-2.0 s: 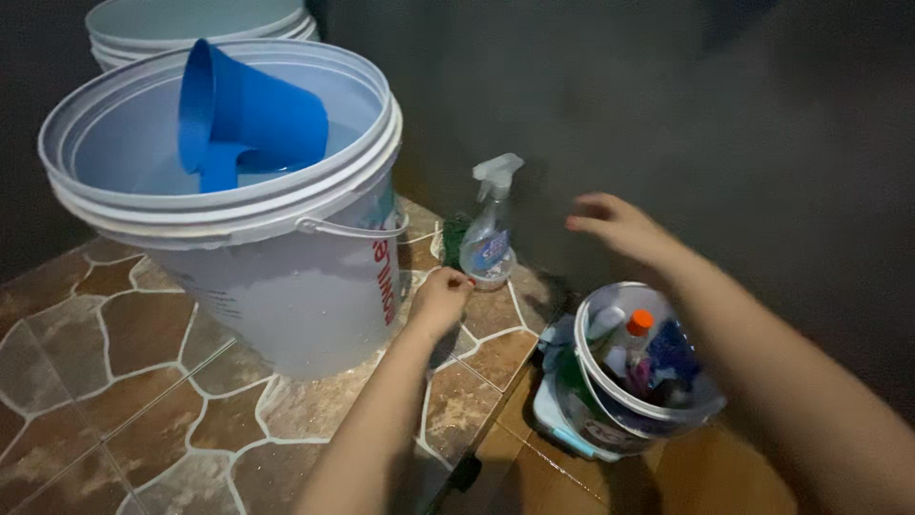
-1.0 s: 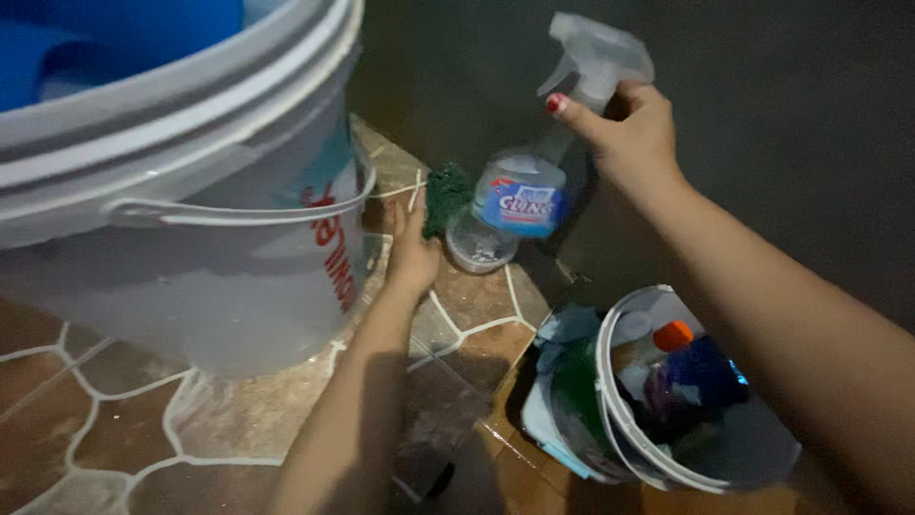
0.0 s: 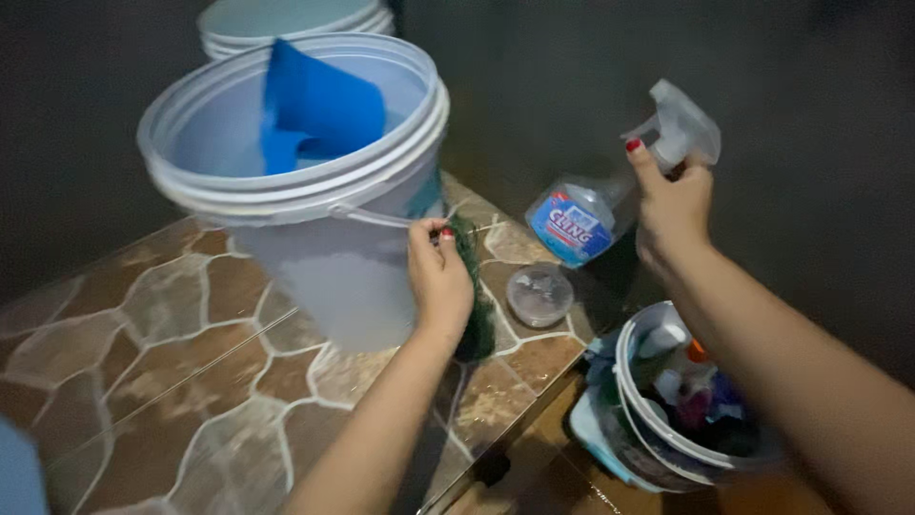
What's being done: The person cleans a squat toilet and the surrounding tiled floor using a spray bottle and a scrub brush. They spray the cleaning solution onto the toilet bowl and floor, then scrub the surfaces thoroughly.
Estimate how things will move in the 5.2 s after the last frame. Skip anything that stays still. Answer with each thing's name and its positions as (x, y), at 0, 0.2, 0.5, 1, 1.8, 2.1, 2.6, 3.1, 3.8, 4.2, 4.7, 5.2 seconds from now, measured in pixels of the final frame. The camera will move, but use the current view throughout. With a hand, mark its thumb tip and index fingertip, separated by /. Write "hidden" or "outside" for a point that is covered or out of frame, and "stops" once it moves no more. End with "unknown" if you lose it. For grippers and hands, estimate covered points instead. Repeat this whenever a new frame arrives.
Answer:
clear spray bottle with blue label: (600, 203) (562, 251) (493, 357) (456, 378) (461, 358) (461, 358) (461, 358) (461, 358) (461, 358) (461, 358) (461, 358) (446, 368)
dark green scouring net: (473, 308) (411, 435) (304, 494) (246, 469) (246, 469) (246, 469) (246, 469) (246, 469) (246, 469) (246, 469) (246, 469) (283, 452)
large white Mowilex bucket with blue dipper: (315, 193) (315, 193) (315, 193) (315, 193) (337, 205) (324, 196) (337, 191) (381, 190) (378, 173) (411, 167) (408, 175) (408, 175)
left hand: (444, 237)/(441, 227) (381, 269)/(378, 259) (323, 360)/(303, 337) (228, 253)/(148, 216) (324, 246)/(196, 196) (325, 242)/(210, 196) (360, 237)/(236, 216) (419, 238)/(326, 226) (409, 249)/(296, 202) (466, 263)/(384, 198) (405, 287)/(369, 230) (306, 472)/(332, 381)
right hand: (635, 147)/(651, 141) (575, 189)/(592, 182) (494, 281)/(509, 282) (440, 337)/(463, 318) (434, 207)/(464, 115) (387, 203)/(405, 140) (438, 185)/(440, 116) (520, 155)/(488, 107) (443, 120)/(459, 134) (535, 81)/(520, 90) (545, 152)/(554, 115) (432, 356)/(434, 318)

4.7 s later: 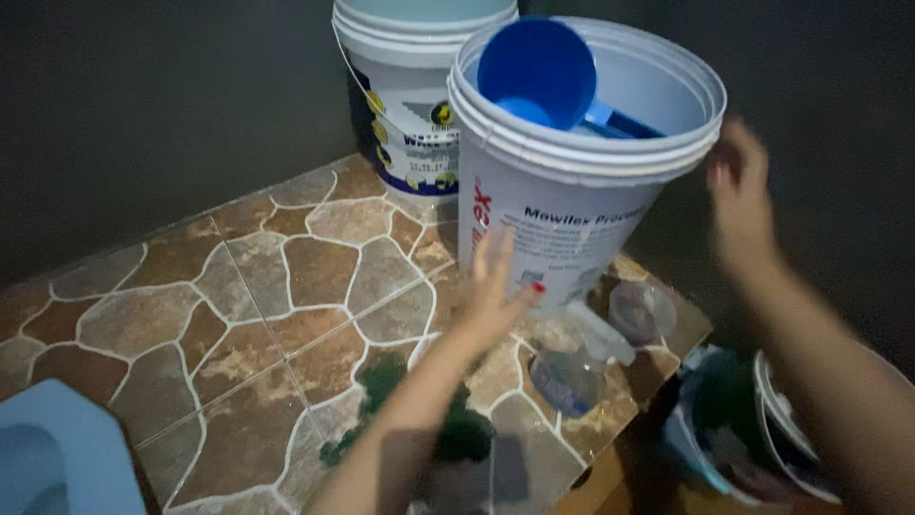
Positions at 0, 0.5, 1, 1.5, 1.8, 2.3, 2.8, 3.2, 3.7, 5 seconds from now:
clear spray bottle with blue label: (572, 366) (566, 372) (427, 379) (360, 403) (261, 472) outside outside outside outside outside
dark green scouring net: (400, 412) (431, 435) (363, 473) (302, 425) (284, 463) (284, 463) (284, 463) (284, 463) hidden hidden
left hand: (546, 285)/(509, 224) (423, 458)/(438, 369) (336, 455)/(338, 431) (277, 430)/(281, 419) outside/(79, 499) outside outside outside outside outside
right hand: (721, 166)/(733, 128) (560, 358)/(560, 319) (404, 312)/(395, 307) (325, 334)/(318, 331) (182, 395)/(183, 411) outside outside outside outside outside

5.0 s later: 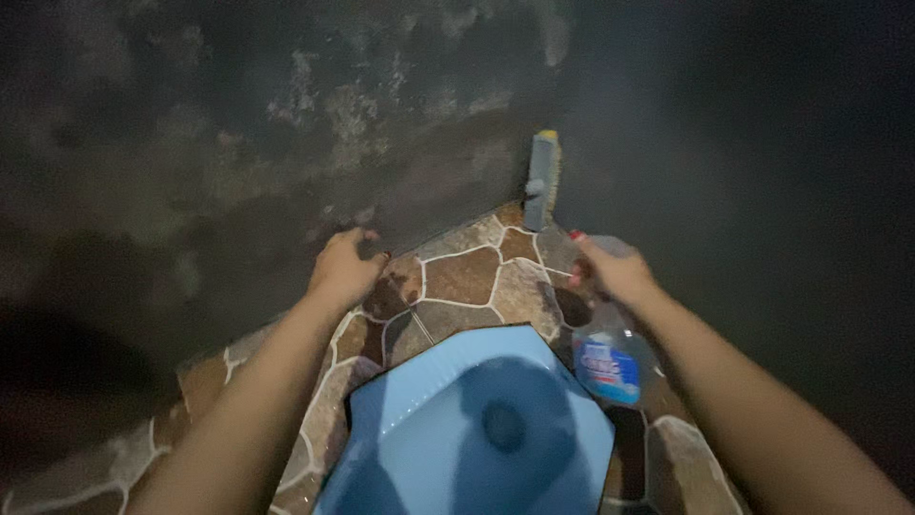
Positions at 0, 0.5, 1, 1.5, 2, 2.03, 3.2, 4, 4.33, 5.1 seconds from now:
clear spray bottle with blue label: (610, 343) (639, 310) (539, 352) (474, 387) (440, 395) (438, 394) (405, 372) (417, 350) (395, 352) (368, 344)
grey scrub brush with yellow bristles: (540, 180) (540, 180) (540, 180) (540, 180) (540, 180) (540, 180) (537, 174) (522, 282) (527, 242) (515, 251)
left hand: (384, 258)/(370, 234) (421, 294)/(402, 281) (386, 391)/(358, 388) (466, 399)/(416, 350) (459, 421)/(409, 381) (458, 418)/(410, 379) (401, 319)/(386, 318) (414, 302)/(397, 300) (387, 302)/(370, 303) (365, 289)/(352, 290)
right hand: (581, 241)/(576, 273) (589, 237)/(583, 240) (469, 292)/(467, 299) (384, 324)/(391, 337) (351, 330)/(354, 336) (349, 328)/(353, 335) (527, 210)/(523, 176) (543, 288)/(528, 264) (498, 281)/(484, 264) (511, 265)/(514, 262)

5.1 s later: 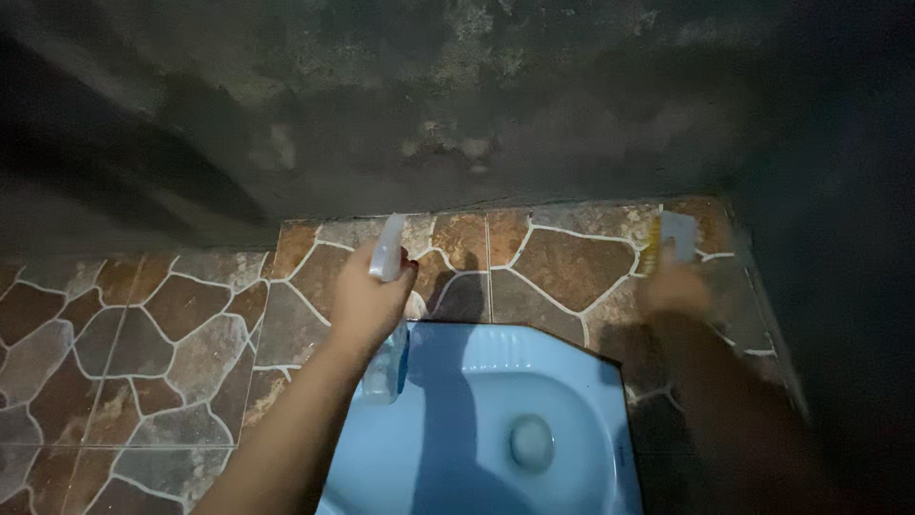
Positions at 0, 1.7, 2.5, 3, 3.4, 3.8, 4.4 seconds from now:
clear spray bottle with blue label: (386, 336) (360, 347) (243, 331) (262, 328) (272, 359) (312, 364) (310, 369)
grey scrub brush with yellow bristles: (672, 257) (577, 297) (342, 216) (509, 238) (628, 261) (448, 313) (665, 319)
left hand: (414, 267)/(401, 259) (369, 288)/(360, 279) (254, 270)/(238, 262) (266, 273)/(251, 267) (266, 299)/(251, 299) (304, 312)/(282, 302) (301, 317)/(284, 315)
right hand: (646, 288)/(654, 283) (597, 294)/(593, 303) (400, 240)/(384, 222) (520, 260)/(538, 231) (604, 271)/(629, 258) (455, 311)/(459, 282) (634, 321)/(647, 306)

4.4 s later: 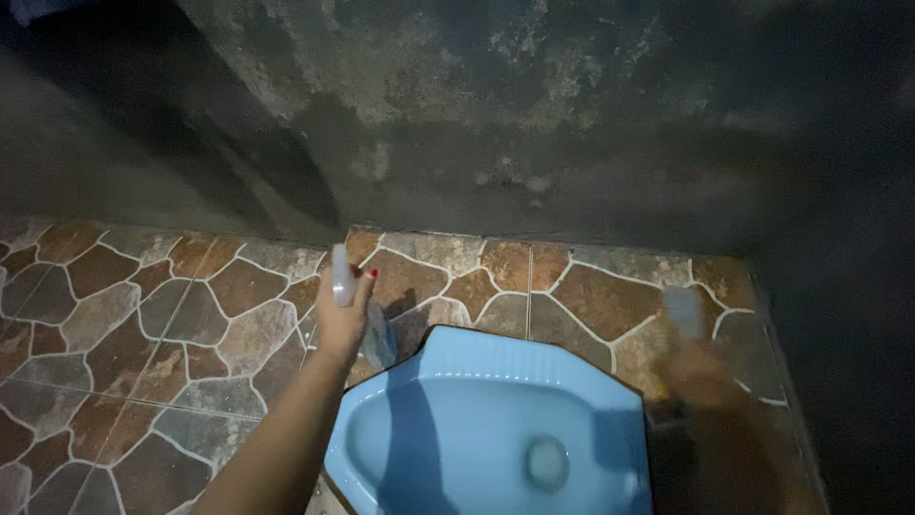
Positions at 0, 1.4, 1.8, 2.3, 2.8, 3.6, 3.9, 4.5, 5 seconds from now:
clear spray bottle with blue label: (369, 320) (367, 316) (335, 320) (310, 335) (243, 350) (202, 408) (197, 435) (192, 455) (340, 427)
grey scrub brush with yellow bristles: (681, 336) (663, 310) (552, 270) (414, 289) (385, 245) (359, 286) (364, 286) (341, 381) (618, 394)
left hand: (372, 275)/(357, 272) (364, 277)/(347, 271) (327, 282)/(312, 275) (302, 302)/(283, 294) (236, 313)/(221, 310) (208, 364)/(194, 354) (211, 386)/(201, 377) (214, 391)/(205, 385) (383, 385)/(374, 373)
right hand: (651, 344)/(665, 334) (637, 348)/(629, 308) (543, 313)/(537, 282) (443, 322)/(410, 303) (403, 271)/(380, 257) (375, 312)/(370, 299) (375, 314)/(375, 293) (354, 408)/(362, 405) (623, 415)/(631, 374)

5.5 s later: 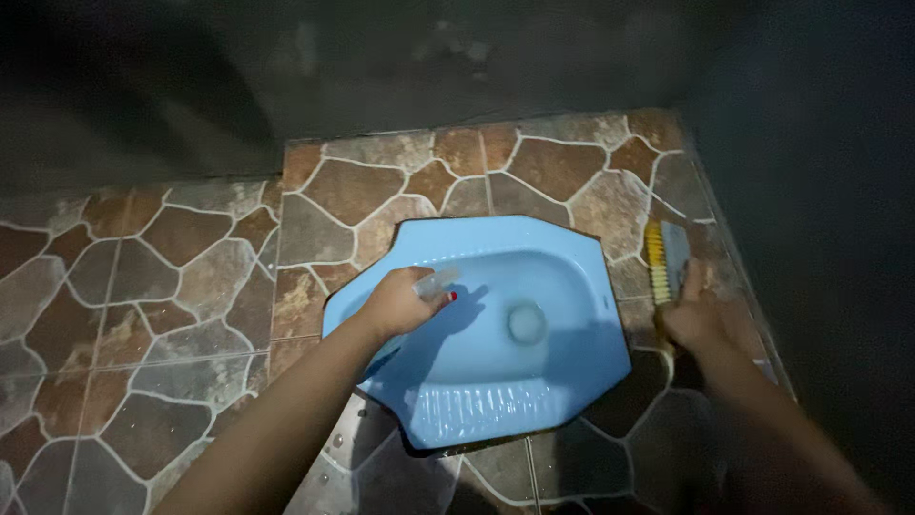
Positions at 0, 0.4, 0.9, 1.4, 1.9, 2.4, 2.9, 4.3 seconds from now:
clear spray bottle with blue label: (400, 329) (449, 336) (434, 362) (432, 373) (415, 383) (412, 396) (396, 399) (424, 390)
grey scrub brush with yellow bristles: (668, 275) (666, 283) (657, 283) (610, 279) (562, 329) (532, 349) (543, 334) (514, 348)
left hand: (450, 301)/(438, 291) (491, 304)/(498, 281) (488, 341)/(471, 325) (491, 340)/(468, 331) (477, 340)/(460, 325) (470, 347)/(455, 336) (449, 343)/(432, 333) (484, 344)/(466, 340)
right hand: (665, 311)/(701, 260) (665, 313)/(698, 269) (654, 312)/(682, 265) (620, 292)/(633, 249) (582, 332)/(566, 315) (549, 360)/(558, 358) (551, 342)/(549, 337) (521, 371)/(520, 369)

